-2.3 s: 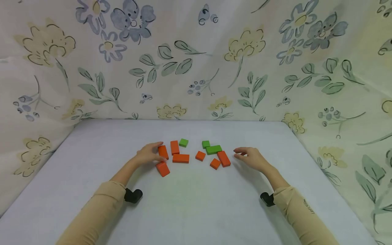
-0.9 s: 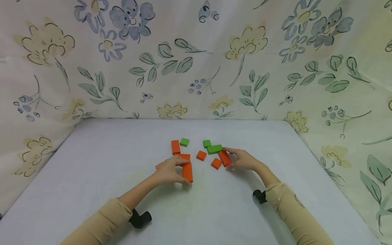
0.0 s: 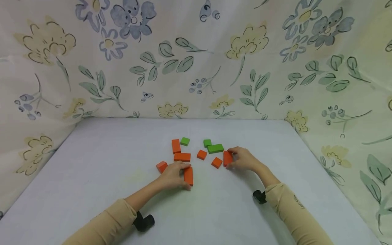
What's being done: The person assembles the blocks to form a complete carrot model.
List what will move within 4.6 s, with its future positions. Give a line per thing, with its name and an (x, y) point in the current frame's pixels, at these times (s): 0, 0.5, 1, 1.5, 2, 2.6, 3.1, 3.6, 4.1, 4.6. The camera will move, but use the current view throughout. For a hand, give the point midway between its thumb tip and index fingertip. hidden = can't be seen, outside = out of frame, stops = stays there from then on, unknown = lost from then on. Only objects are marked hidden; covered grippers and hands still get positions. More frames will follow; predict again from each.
orange rectangular block: (228, 159) (227, 161) (211, 167) (202, 173) (198, 175) stops
orange rectangular block: (182, 157) (182, 157) (182, 157) (182, 157) (182, 157) (182, 157) (182, 157) (182, 158) (187, 160) (191, 158)
right hand: (227, 159) (227, 162) (210, 168) (201, 174) (196, 176) (202, 155) (193, 153) (178, 160) (188, 162) (190, 158)

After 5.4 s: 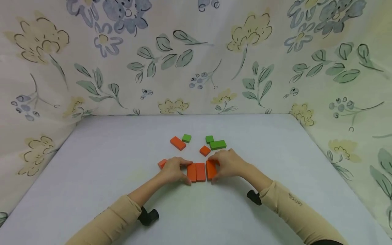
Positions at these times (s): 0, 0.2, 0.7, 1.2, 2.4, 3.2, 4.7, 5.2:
small orange square block: hidden hidden hidden (220, 159) (211, 176) (198, 188) stops
right hand: (210, 172) (209, 173) (208, 174) (219, 160) (212, 179) (199, 191) (198, 162) (204, 153)

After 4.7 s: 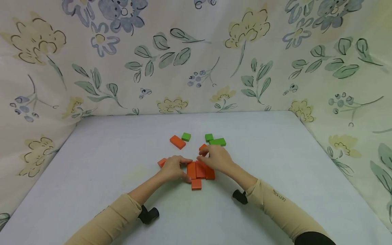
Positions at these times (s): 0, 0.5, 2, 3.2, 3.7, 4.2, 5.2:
small orange square block: (203, 148) (202, 148) (206, 173) (204, 182) stops
right hand: (198, 160) (203, 152) (205, 175) (203, 184) (205, 184) (207, 184) (204, 176)

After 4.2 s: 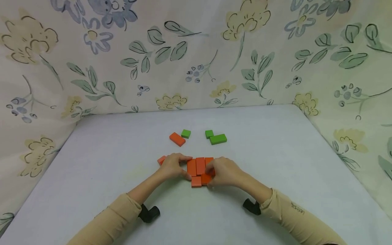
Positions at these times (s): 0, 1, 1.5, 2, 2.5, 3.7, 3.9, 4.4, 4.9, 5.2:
orange rectangular block: (209, 162) (209, 167) stops
orange rectangular block: (177, 140) (177, 140) (177, 140) (177, 140) (177, 140) (177, 140) (177, 140) (177, 141) (185, 147) (197, 145)
right hand: (207, 181) (204, 173) (203, 173) (203, 175) (202, 174) (198, 156) (191, 145) (177, 147) (190, 151) (199, 147)

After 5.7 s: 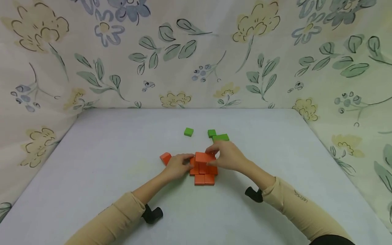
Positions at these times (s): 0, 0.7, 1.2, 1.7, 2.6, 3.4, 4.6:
orange rectangular block: (205, 158) (202, 192) stops
green rectangular block: (220, 138) (220, 138) (220, 138) (220, 138) (217, 144) (210, 149) (202, 153)
right hand: (206, 160) (204, 193) (205, 194) (206, 181) (221, 144) (213, 150) (204, 152)

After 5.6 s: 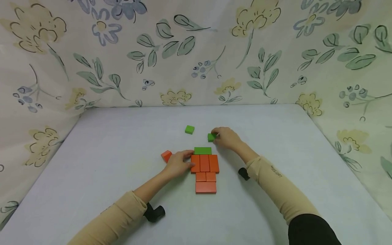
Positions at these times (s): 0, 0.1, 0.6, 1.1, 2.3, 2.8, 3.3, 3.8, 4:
small green square block: (211, 137) (211, 139) (211, 142) (213, 145) (211, 147) stops
small green square block: (190, 129) (190, 129) (190, 129) (190, 129) (190, 129) (191, 138) (193, 143) stops
right hand: (213, 138) (213, 139) (212, 144) (214, 147) (200, 129) (193, 135) (194, 140) (193, 144) (193, 144)

